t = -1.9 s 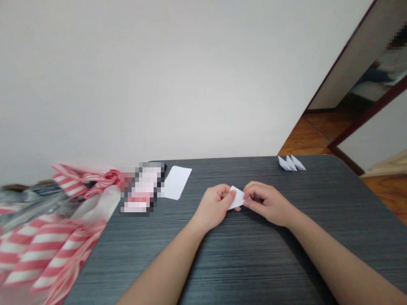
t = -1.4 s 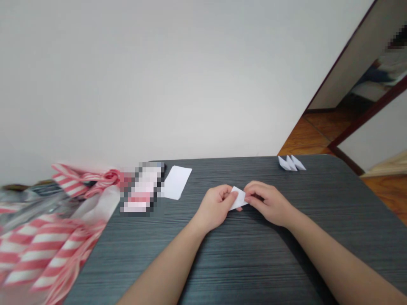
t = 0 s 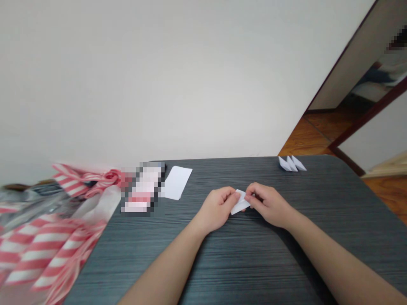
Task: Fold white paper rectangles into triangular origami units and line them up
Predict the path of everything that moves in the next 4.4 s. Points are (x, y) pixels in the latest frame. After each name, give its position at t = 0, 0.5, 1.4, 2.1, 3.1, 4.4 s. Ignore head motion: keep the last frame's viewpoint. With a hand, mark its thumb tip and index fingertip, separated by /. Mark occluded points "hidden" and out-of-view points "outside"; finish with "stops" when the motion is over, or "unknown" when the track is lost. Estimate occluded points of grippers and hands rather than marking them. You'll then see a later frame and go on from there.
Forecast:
folded white paper: (240, 202) (241, 200) (242, 199) (243, 196) stops
left hand: (242, 195)/(240, 208) (243, 200)/(244, 208) (242, 201)/(239, 216) (239, 197)/(237, 211) (239, 196)/(236, 210) (237, 192)/(236, 199)
right hand: (247, 198)/(248, 202) (246, 197)/(243, 193) (244, 202)/(248, 209) (246, 198)/(251, 207) (247, 197)/(253, 207) (251, 194)/(258, 204)

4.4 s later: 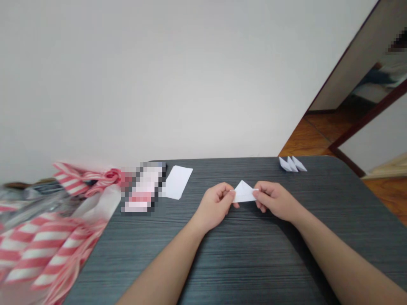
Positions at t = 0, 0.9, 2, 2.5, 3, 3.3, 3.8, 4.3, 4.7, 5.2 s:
folded white paper: (244, 192) (245, 197) (236, 203) (239, 205) (242, 197) (242, 196) (241, 198) (240, 197) (241, 196) (241, 194)
left hand: (237, 192)/(236, 199) (242, 195)/(240, 198) (234, 196)/(238, 194) (238, 197)/(238, 192) (243, 197)/(238, 183) (241, 196)/(240, 197) (241, 196)/(242, 196) (241, 195)/(242, 196) (241, 195)/(240, 195) (247, 201)/(243, 194)
right hand: (251, 194)/(258, 204) (249, 197)/(248, 200) (244, 207)/(239, 200) (244, 207)/(242, 204) (246, 203)/(245, 201) (246, 203)/(244, 202) (245, 210)/(240, 208) (246, 206)/(241, 209) (246, 201)/(244, 205) (248, 198)/(244, 198)

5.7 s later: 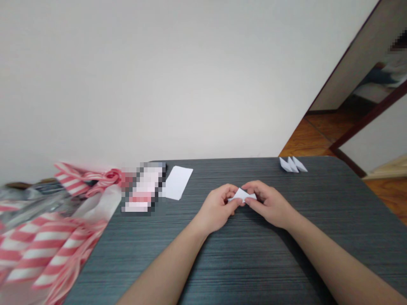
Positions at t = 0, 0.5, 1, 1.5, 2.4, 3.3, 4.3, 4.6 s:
folded white paper: (241, 196) (241, 195) (243, 191) (243, 191) (243, 194) (243, 189) stops
left hand: (242, 201)/(242, 198) (241, 199)/(242, 197) (241, 198)/(242, 197) (239, 194)/(238, 208) (241, 199)/(238, 213) (237, 192)/(234, 205) (235, 190)/(232, 201) (233, 190)/(231, 201)
right hand: (247, 200)/(242, 191) (247, 198)/(252, 208) (250, 194)/(253, 203) (249, 194)/(253, 204) (244, 201)/(245, 208) (247, 195)/(251, 205) (249, 190)/(253, 201) (250, 189)/(255, 200)

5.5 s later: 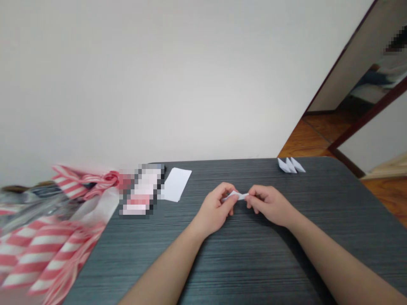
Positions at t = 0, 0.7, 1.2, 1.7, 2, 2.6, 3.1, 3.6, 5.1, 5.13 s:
left hand: (238, 196)/(237, 196) (237, 197)/(242, 200) (241, 203)/(244, 205) (237, 195)/(237, 198) (236, 194)/(236, 197) (238, 197)/(241, 203) (240, 199)/(242, 204) (239, 197)/(240, 202) (240, 199)/(240, 197) (240, 199)/(240, 197)
right hand: (247, 198)/(250, 207) (248, 195)/(251, 208) (248, 196)/(251, 208) (248, 200)/(240, 199) (248, 200)/(239, 196) (244, 201)/(242, 201) (245, 198)/(244, 203) stops

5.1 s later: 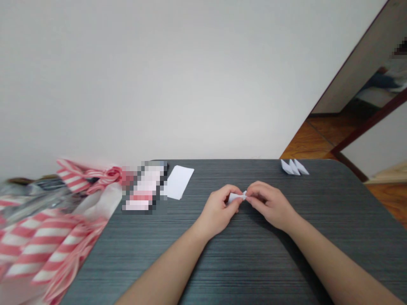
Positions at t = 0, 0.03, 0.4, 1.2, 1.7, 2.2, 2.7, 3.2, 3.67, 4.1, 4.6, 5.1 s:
folded white paper: (237, 197) (237, 197) (238, 197) (236, 198) (236, 198) (235, 198) (233, 199) (236, 200) (237, 201) (238, 201) (241, 191) (243, 189)
left hand: (242, 199)/(242, 197) (242, 199)/(242, 198) (242, 200)/(242, 201) (240, 198)/(241, 201) (242, 198)/(243, 203) (243, 199)/(243, 203) (244, 199)/(242, 204) (244, 202)/(244, 207) (243, 199)/(243, 205) (243, 199)/(244, 205) (239, 190)/(236, 197) (235, 186)/(234, 194)
right hand: (249, 199)/(247, 202) (249, 198)/(247, 202) (249, 196)/(248, 203) (246, 200)/(246, 203) (249, 199)/(249, 203) (250, 199)/(244, 203) (251, 199)/(245, 208) (248, 200)/(249, 210) (249, 201)/(251, 210) (248, 204)/(250, 213) (252, 196)/(255, 206) (252, 197)/(255, 206)

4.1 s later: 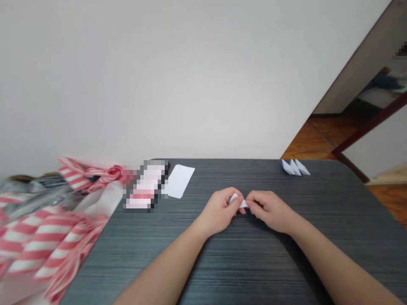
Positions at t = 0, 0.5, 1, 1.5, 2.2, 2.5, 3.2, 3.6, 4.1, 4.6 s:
folded white paper: (238, 201) (241, 191) (243, 188) (245, 191) (248, 205) (245, 202) (243, 193) (241, 193) stops
left hand: (243, 199)/(244, 204) (239, 190)/(237, 197) (235, 186)/(234, 194) (238, 188)/(235, 197) (244, 196)/(244, 202) (235, 187)/(242, 199) (244, 197)/(249, 201) (243, 197)/(250, 199) (242, 198)/(246, 189) (242, 200)/(239, 195)
right hand: (248, 204)/(250, 213) (252, 196)/(255, 205) (252, 197)/(255, 206) (251, 197)/(257, 208) (252, 198)/(247, 199) (250, 199)/(244, 201) (251, 194)/(248, 192) (252, 194)/(253, 190) (252, 195)/(250, 192) (252, 195)/(249, 191)

